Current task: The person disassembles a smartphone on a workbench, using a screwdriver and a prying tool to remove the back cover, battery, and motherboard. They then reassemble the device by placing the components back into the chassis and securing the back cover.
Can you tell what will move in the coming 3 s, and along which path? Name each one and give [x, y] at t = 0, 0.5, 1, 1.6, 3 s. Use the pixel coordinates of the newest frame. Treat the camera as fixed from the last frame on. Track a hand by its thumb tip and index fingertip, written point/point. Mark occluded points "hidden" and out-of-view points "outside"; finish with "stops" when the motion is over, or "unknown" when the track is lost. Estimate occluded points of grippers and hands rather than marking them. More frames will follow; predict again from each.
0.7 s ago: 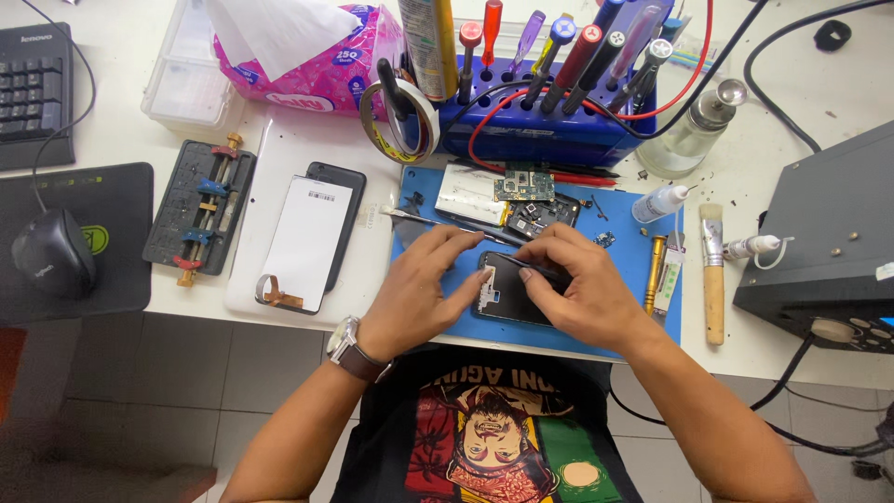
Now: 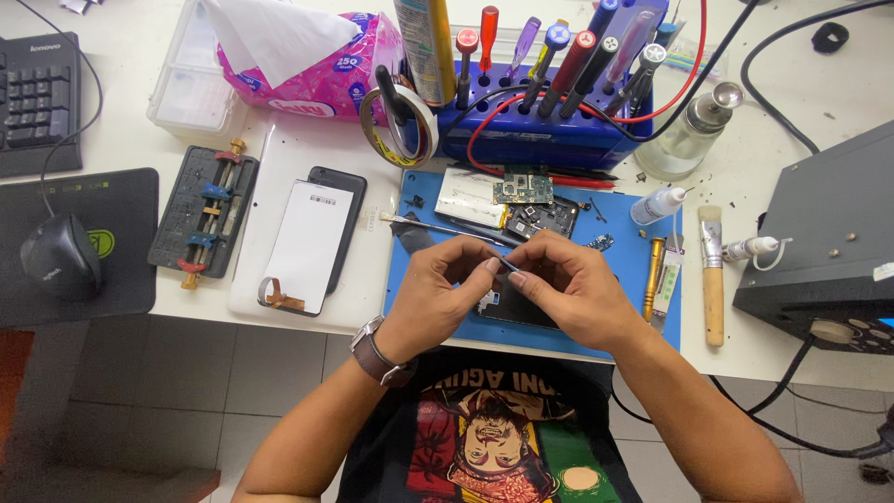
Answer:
left hand: [497, 262]/[505, 261] [501, 259]/[506, 258] [496, 256]/[493, 269] [484, 313]/[480, 247] [484, 322]/[463, 202]

